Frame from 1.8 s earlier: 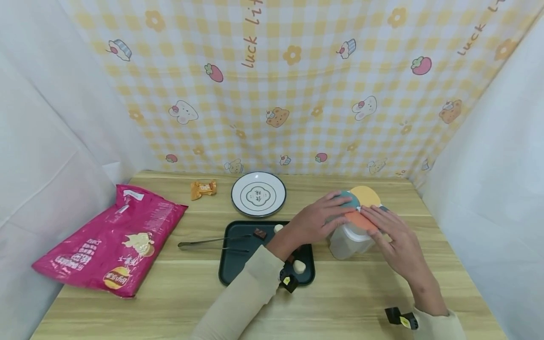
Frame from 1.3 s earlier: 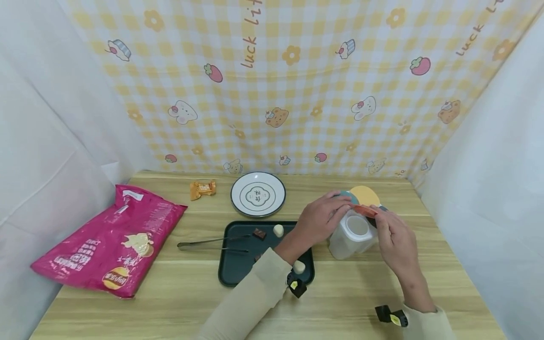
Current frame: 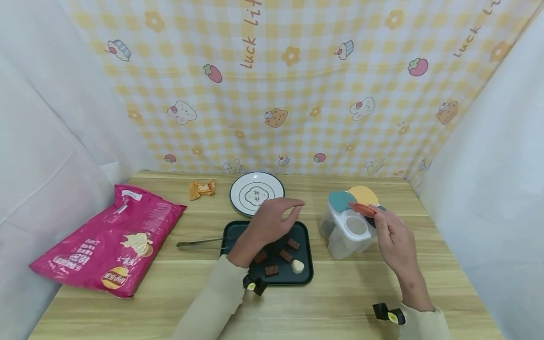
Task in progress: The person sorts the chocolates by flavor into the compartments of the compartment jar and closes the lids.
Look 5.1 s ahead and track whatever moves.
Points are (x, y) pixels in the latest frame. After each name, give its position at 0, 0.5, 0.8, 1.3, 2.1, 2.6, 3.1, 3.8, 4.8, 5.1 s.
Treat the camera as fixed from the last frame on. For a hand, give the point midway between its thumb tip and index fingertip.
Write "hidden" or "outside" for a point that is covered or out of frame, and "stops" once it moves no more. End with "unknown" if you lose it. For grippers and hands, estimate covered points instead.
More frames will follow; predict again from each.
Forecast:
metal tongs: (207, 243) (207, 243) (207, 243) (214, 242) (218, 239) (234, 233) (249, 233) (256, 230) (259, 227) (271, 220)
white heart-shaped chocolate: (278, 229) (278, 229) (278, 229) (278, 229) (278, 229) (278, 229) (278, 229) (278, 229) (282, 228) (298, 222)
left hand: (301, 207) (247, 224) (226, 236) (211, 246) (210, 247) (224, 243) (238, 241) (246, 237) (249, 237) (261, 232)

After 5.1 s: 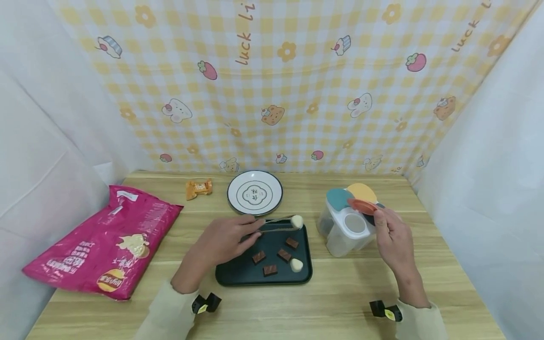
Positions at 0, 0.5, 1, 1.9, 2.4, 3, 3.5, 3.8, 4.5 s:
metal tongs: (267, 228) (312, 223) (322, 222) (319, 223) (285, 241) (270, 261) stops
white heart-shaped chocolate: (297, 221) (342, 219) (353, 216) (337, 249) stops
left hand: (259, 232) (301, 228) (313, 226) (309, 226) (281, 244) (264, 265) stops

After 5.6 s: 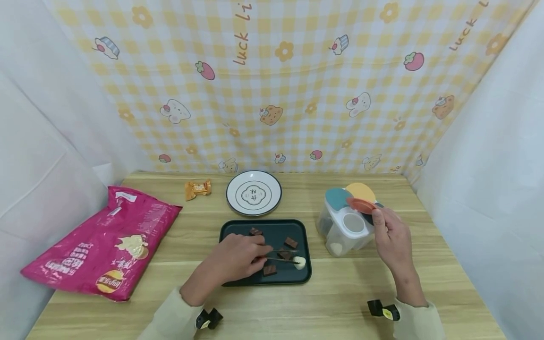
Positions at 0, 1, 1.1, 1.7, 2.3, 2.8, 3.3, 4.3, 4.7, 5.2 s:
metal tongs: (274, 256) (274, 259) (274, 259) (280, 246) (315, 224) (323, 223) (323, 223) (293, 235) (250, 231) (227, 244)
white heart-shaped chocolate: (299, 262) (300, 263) (299, 263) (308, 248) (345, 220) (352, 219) (341, 242) hidden hidden hidden
left hand: (265, 259) (266, 262) (266, 262) (270, 250) (303, 227) (312, 227) (311, 227) (282, 239) (242, 236) (222, 244)

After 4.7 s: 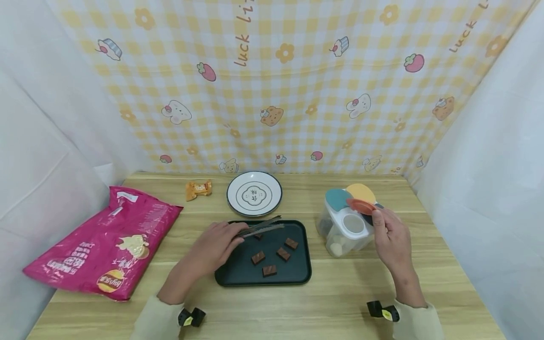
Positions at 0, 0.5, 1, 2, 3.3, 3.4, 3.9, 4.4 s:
metal tongs: (250, 231) (227, 244) (225, 246) (220, 246) stops
left hand: (242, 237) (222, 244) (219, 247) (239, 236) (351, 220) (353, 221) (351, 228) (347, 231)
right hand: (367, 211) (367, 211) (367, 211) (367, 212) (364, 213) (361, 214) (358, 220) (356, 226)

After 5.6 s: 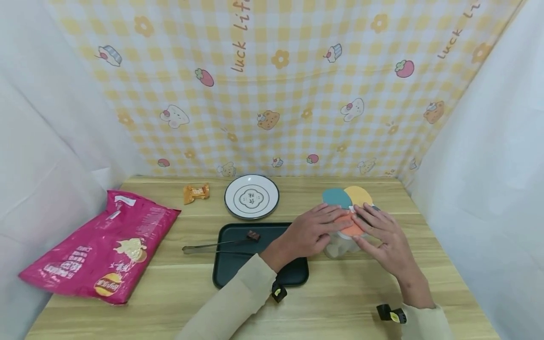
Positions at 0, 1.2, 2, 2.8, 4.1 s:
left hand: (338, 227) (340, 213) (343, 214) (348, 211) (283, 217)
right hand: (352, 229) (362, 234) (358, 230) (364, 217) (370, 214)

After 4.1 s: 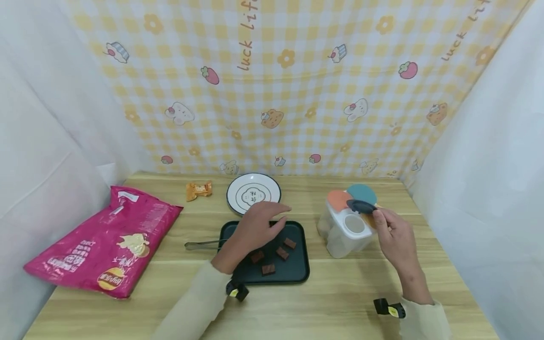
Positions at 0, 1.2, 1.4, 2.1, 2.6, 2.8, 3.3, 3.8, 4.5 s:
metal tongs: (214, 245) (222, 244) (223, 241) (222, 244) (226, 235) (227, 234) stops
left hand: (286, 215) (214, 248) (214, 248) (214, 247) (214, 241) (217, 239) stops

